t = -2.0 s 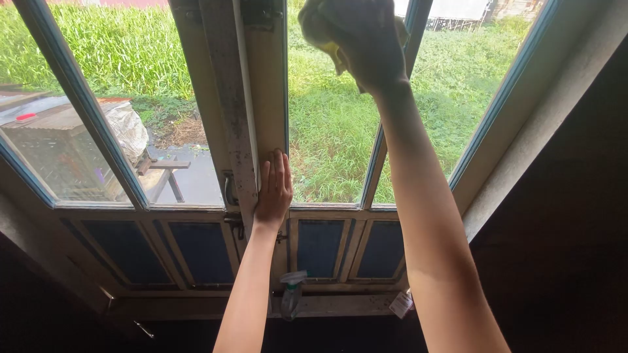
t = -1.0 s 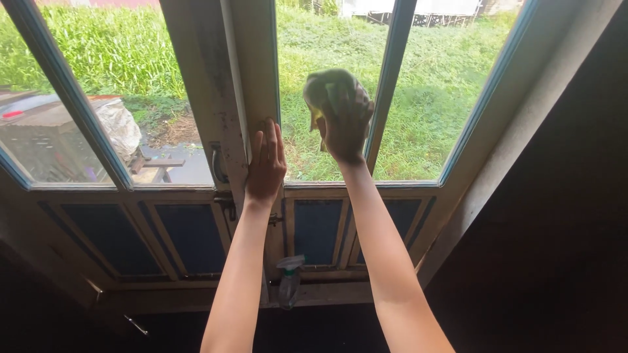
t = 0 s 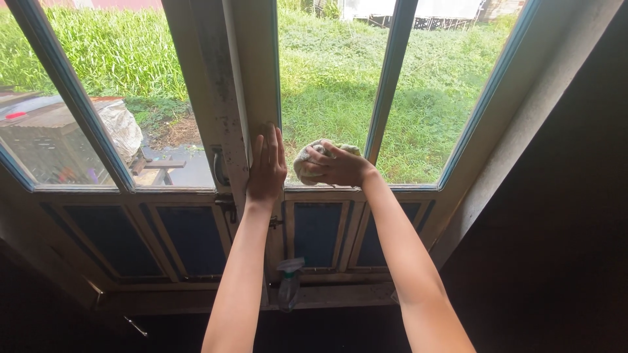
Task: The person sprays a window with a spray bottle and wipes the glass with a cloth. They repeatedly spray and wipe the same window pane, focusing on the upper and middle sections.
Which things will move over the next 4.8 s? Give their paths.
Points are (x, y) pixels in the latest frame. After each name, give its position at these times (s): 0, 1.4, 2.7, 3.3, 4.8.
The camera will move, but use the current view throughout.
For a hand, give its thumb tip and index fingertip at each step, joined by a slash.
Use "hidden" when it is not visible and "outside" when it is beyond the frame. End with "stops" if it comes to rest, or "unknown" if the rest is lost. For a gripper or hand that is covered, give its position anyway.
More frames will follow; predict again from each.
pale yellow-green cloth: (320, 162) (316, 117) (330, 51) (322, 89) (317, 105)
left hand: (280, 147)/(278, 129) (277, 147)/(275, 126) (268, 147)/(272, 126) (265, 146)/(270, 126) (275, 148)/(272, 126)
right hand: (317, 172)/(309, 174) (302, 123)/(297, 110) (316, 58)/(326, 22) (303, 91)/(298, 78) (296, 110)/(293, 113)

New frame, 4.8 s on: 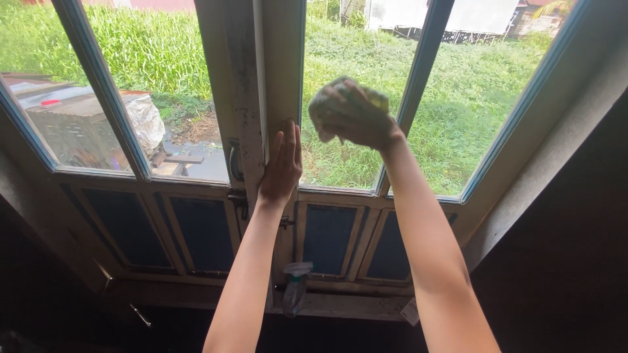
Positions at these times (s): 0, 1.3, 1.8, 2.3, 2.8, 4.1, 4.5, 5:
pale yellow-green cloth: (343, 108) (336, 147) (338, 136) (379, 35) (358, 89) (375, 36) (366, 70) (337, 147)
left hand: (299, 148)/(298, 126) (295, 148)/(294, 127) (295, 147)/(293, 125) (285, 145)/(295, 125) (283, 145)/(294, 125) (282, 145)/(294, 126) (281, 144)/(293, 125) (295, 149)/(294, 127)
right hand: (322, 112)/(319, 114) (316, 159)/(309, 148) (326, 138)/(315, 139) (358, 42)/(347, 21) (341, 90)/(335, 82) (366, 42)/(364, 37) (353, 68)/(361, 54) (316, 160)/(311, 149)

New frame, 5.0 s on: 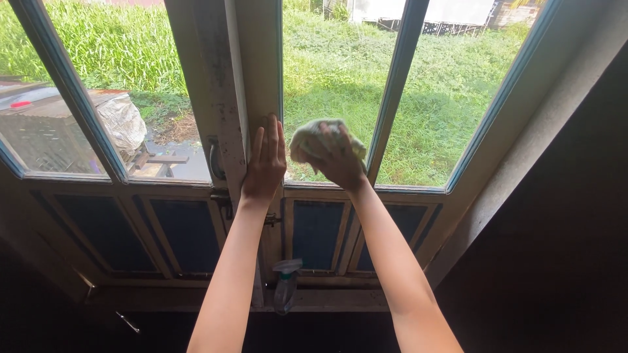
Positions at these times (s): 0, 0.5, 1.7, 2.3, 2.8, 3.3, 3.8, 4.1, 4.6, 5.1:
pale yellow-green cloth: (324, 141) (322, 153) (339, 85) (321, 170) (328, 206) (323, 265) (327, 298) (327, 311) (302, 315) (279, 323)
left hand: (281, 143)/(279, 121) (282, 143)/(279, 122) (266, 141)/(280, 120) (279, 149)/(279, 127) (279, 205)/(283, 183) (280, 274)/(281, 268) (271, 314)/(273, 306) (272, 312)/(274, 307) (296, 319)/(280, 306) (277, 326)/(269, 316)
right hand: (303, 155)/(297, 143) (318, 167)/(303, 170) (318, 83)/(312, 76) (304, 185)/(299, 175) (317, 217)/(308, 209) (316, 275)/(317, 249) (323, 305)/(329, 286) (328, 297)/(338, 282) (312, 299)/(327, 301) (297, 296)/(311, 297)

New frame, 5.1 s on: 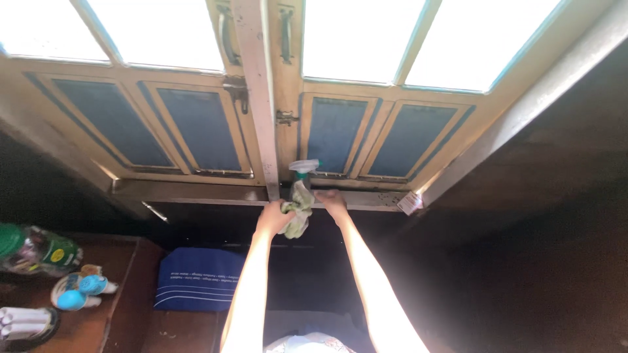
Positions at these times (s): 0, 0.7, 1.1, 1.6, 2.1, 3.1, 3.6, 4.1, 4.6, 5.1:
pale yellow-green cloth: (297, 211) (272, 210) (285, 205) (319, 170) (360, 114) (382, 52) (387, 29) (387, 22) (376, 22) (366, 30)
clear spray bottle with green nozzle: (302, 177) (307, 188) (329, 204) (387, 191) (446, 147) (501, 91) (514, 75) (559, 43) (571, 26) (567, 33)
left hand: (296, 213)/(287, 205) (268, 210)/(264, 208) (285, 203)/(280, 199) (319, 176)/(309, 167) (358, 107)/(344, 93) (375, 48)/(379, 23) (383, 22)/outside (385, 16)/outside (378, 14)/outside (372, 19)/outside
right hand: (314, 190)/(326, 194) (305, 175)/(320, 170) (335, 178)/(345, 175) (365, 168)/(393, 160) (461, 103)/(465, 103) (505, 7)/(505, 27) outside outside outside outside

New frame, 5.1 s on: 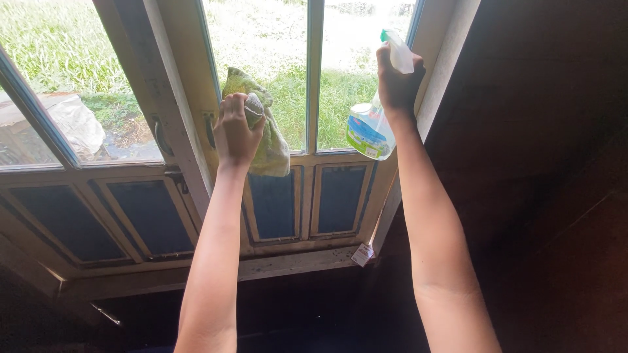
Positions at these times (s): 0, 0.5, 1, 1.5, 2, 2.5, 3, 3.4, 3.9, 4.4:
pale yellow-green cloth: (260, 124) (258, 128) (255, 129) (258, 141) stops
clear spray bottle with green nozzle: (377, 112) (376, 124) (373, 129) (372, 143) (374, 159) (377, 142) (383, 134) stops
left hand: (263, 115)/(248, 99) (262, 115)/(246, 103) (259, 118)/(242, 104) (261, 134)/(249, 119) (264, 143)/(251, 127) (261, 142)/(248, 126) (265, 133)/(248, 120) stops
right hand: (384, 44)/(390, 53) (381, 56)/(385, 60) (381, 61)/(378, 71) (374, 82)/(374, 97) (369, 101)/(373, 114) (384, 79)/(379, 92) (395, 71)/(389, 84) (397, 66)/(388, 81) (398, 65)/(388, 72) (404, 64)/(397, 75)

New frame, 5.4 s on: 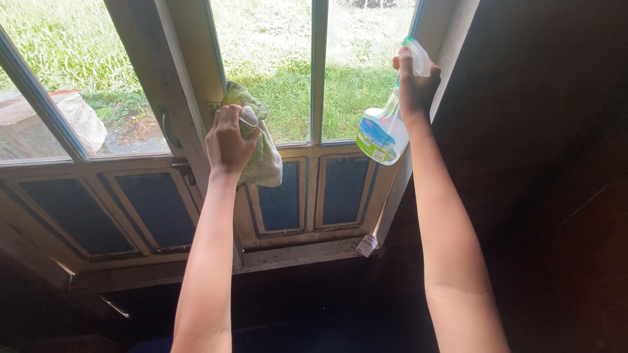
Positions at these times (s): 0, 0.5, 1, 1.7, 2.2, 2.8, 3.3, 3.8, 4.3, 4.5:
pale yellow-green cloth: (255, 135) (255, 135) (258, 127) (296, 125) (313, 130) (318, 139) (309, 157) (274, 149) (256, 147) (254, 143)
clear spray bottle with green nozzle: (387, 118) (388, 120) (391, 124) (401, 129) (396, 123) (396, 124) (396, 126) (381, 127) (369, 120) (365, 105)
left hand: (260, 124)/(243, 112) (259, 125)/(243, 110) (261, 126)/(250, 107) (297, 135)/(297, 118) (328, 131)/(338, 112) (326, 131)/(344, 108) (320, 150)/(331, 142) (276, 122)/(280, 116) (246, 127)/(253, 115) (240, 125)/(250, 108)
right hand: (403, 50)/(398, 52) (406, 50)/(401, 55) (408, 57)/(405, 62) (407, 65)/(402, 78) (399, 63)/(397, 74) (401, 59)/(398, 70) (398, 66)/(397, 75) (377, 72)/(376, 83) (362, 60)/(358, 66) (362, 40)/(353, 54)

